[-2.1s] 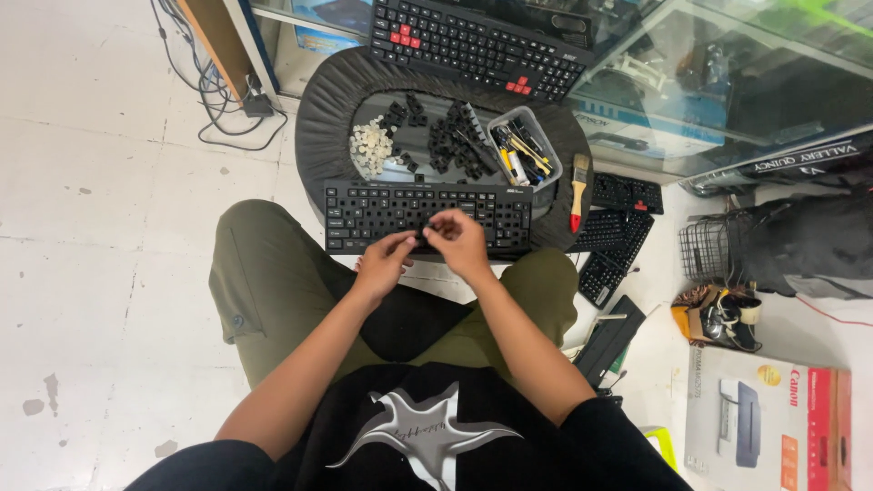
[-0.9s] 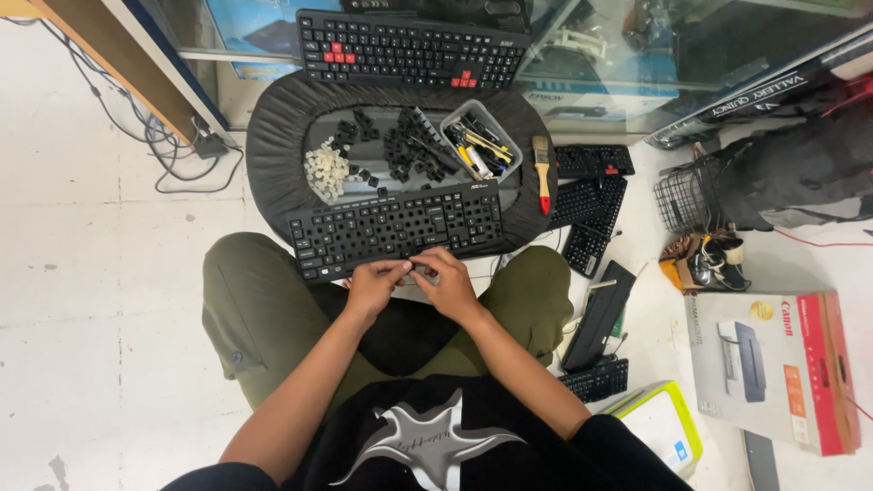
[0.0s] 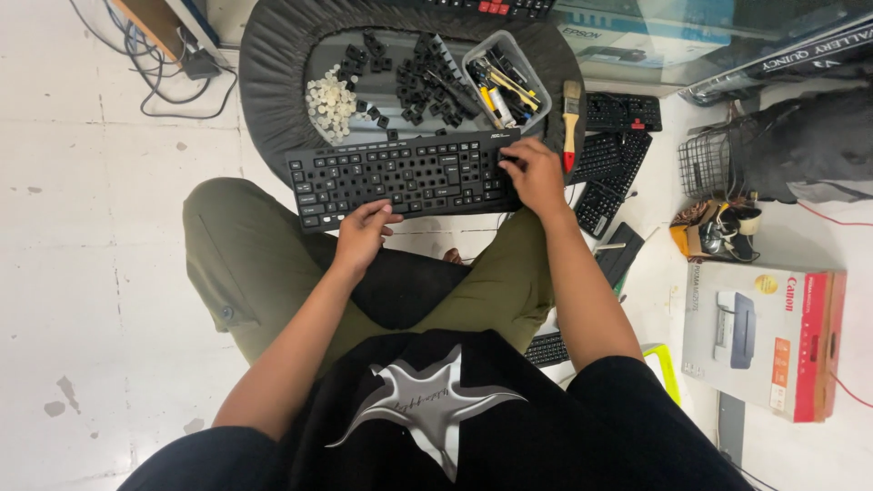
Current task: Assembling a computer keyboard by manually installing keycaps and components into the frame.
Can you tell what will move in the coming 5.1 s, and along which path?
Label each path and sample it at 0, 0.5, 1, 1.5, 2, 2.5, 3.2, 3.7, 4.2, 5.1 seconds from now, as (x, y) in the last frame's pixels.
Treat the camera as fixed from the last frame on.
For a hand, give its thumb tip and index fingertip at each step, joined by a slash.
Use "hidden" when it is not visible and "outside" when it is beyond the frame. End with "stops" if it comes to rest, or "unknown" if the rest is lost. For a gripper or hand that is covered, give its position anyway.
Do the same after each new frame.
right hand: (501, 163)/(499, 151) (497, 157)/(493, 147) (495, 155)/(492, 149) (513, 151)/(515, 140) (510, 158)/(507, 147) (488, 154)/(496, 145) (495, 156)/(499, 153) (501, 151)/(500, 142) (508, 155)/(507, 139) (494, 152)/(488, 148)

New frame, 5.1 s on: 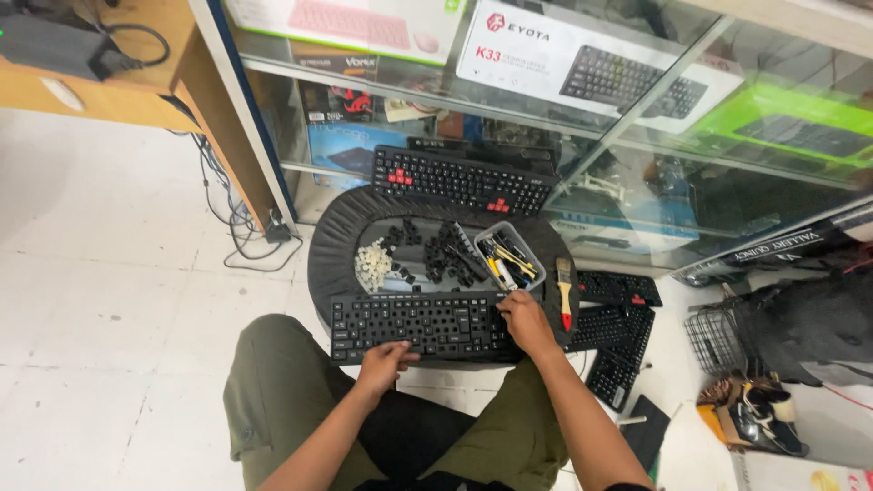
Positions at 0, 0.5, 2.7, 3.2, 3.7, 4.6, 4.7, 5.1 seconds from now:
right hand: (502, 311)/(497, 307) (511, 311)/(503, 314) outside outside outside (487, 281)/(483, 274) (474, 280)/(469, 274) (433, 267)/(431, 257)

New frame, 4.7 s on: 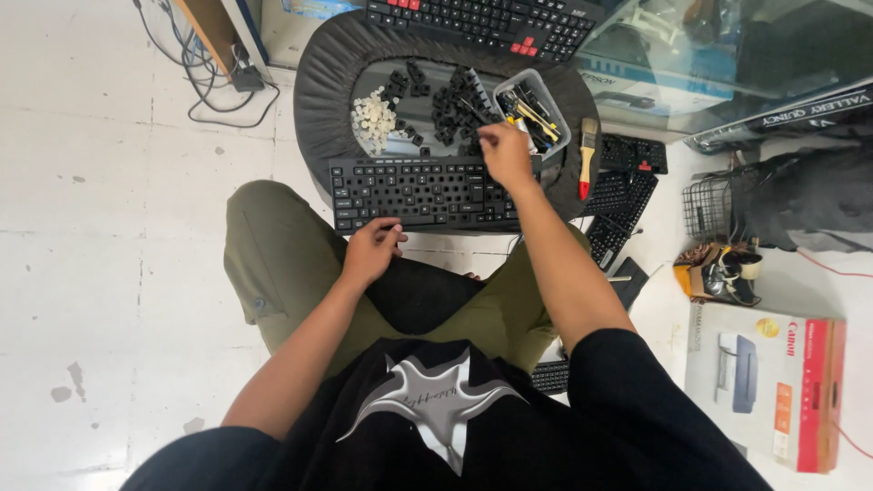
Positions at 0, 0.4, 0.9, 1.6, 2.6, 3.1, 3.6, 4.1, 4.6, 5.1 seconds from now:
black keycap: hidden hidden (435, 118) (463, 150) (442, 207) (421, 218) (445, 218) (448, 223) (451, 246) (484, 216)
left hand: (398, 227)/(399, 221) (396, 229)/(397, 222) (397, 230)/(398, 223) (464, 167)/(461, 137) (431, 208)/(423, 203) (416, 220)/(413, 211) (439, 221)/(438, 212) (445, 228)/(444, 217) (450, 252)/(438, 234) (447, 241)/(441, 240)
right hand: (482, 139)/(477, 131) (437, 121)/(435, 109) (441, 123)/(438, 112) (470, 158)/(466, 143) (458, 211)/(455, 195) (493, 218)/(494, 207) (446, 228)/(451, 213) (453, 235)/(451, 220) (456, 252)/(451, 243) (484, 221)/(484, 210)

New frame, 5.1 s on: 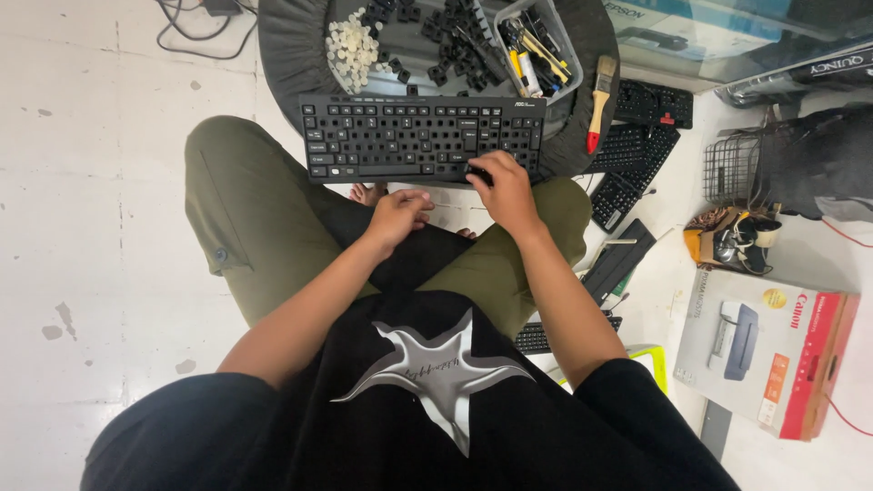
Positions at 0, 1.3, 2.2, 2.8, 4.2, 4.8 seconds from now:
left hand: (429, 196)/(424, 194) (442, 172)/(436, 187) (454, 173)/(431, 188) (447, 194)/(441, 192) (403, 172)/(401, 163) (376, 157)/(378, 149)
right hand: (470, 174)/(470, 162) (460, 171)/(460, 161) (457, 173)/(453, 165) (475, 188)/(476, 173) (449, 50)/(444, 42) (450, 54)/(450, 39)

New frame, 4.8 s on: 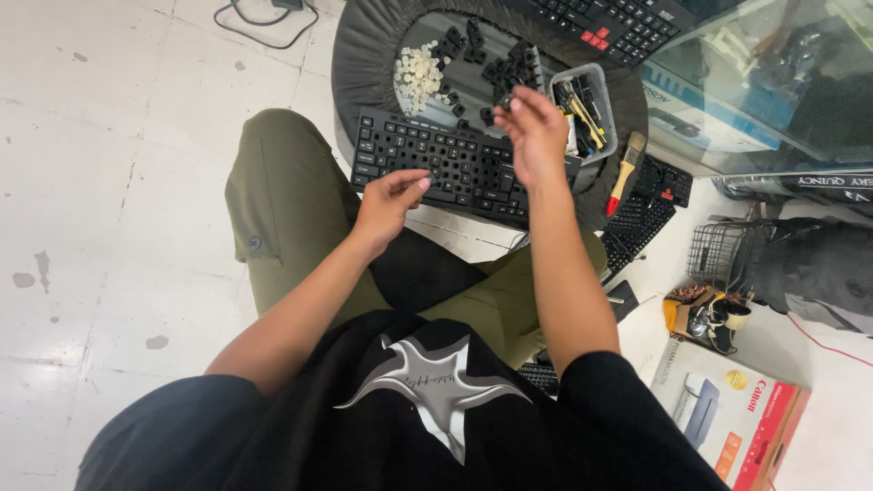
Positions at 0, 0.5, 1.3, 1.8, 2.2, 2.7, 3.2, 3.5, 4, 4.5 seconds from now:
black keycap: (506, 102) (487, 158) (490, 183) (500, 182) (468, 177) (460, 182) (464, 179) (472, 178) (456, 179) (438, 184)
left hand: (427, 183)/(428, 175) (432, 180)/(431, 170) (425, 218)/(426, 212) (421, 204)/(421, 197) stops
right hand: (512, 105)/(515, 91) (486, 167)/(497, 147) (482, 193)/(495, 177) (497, 191)/(506, 175) (466, 184)/(470, 169) (460, 187)/(459, 174) (466, 185)/(467, 173) (472, 183)/(476, 172) (458, 183)/(455, 174) (445, 193)/(440, 182)

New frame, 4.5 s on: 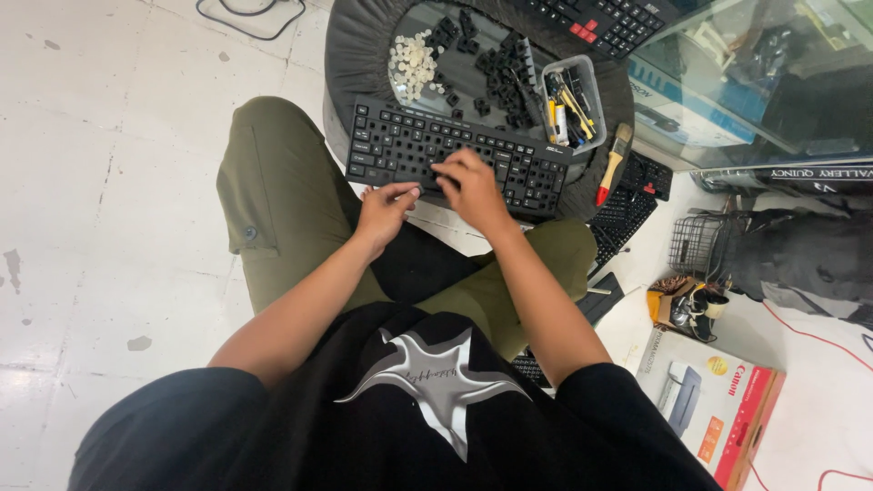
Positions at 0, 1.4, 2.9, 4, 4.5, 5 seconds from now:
black keycap: hidden (425, 190) (461, 156) (480, 146) (487, 152) (479, 158)
right hand: (440, 180)/(436, 168) (425, 199)/(430, 182) (460, 161)/(463, 149) (483, 155)/(485, 136) (489, 162)/(491, 132) (480, 166)/(482, 153)

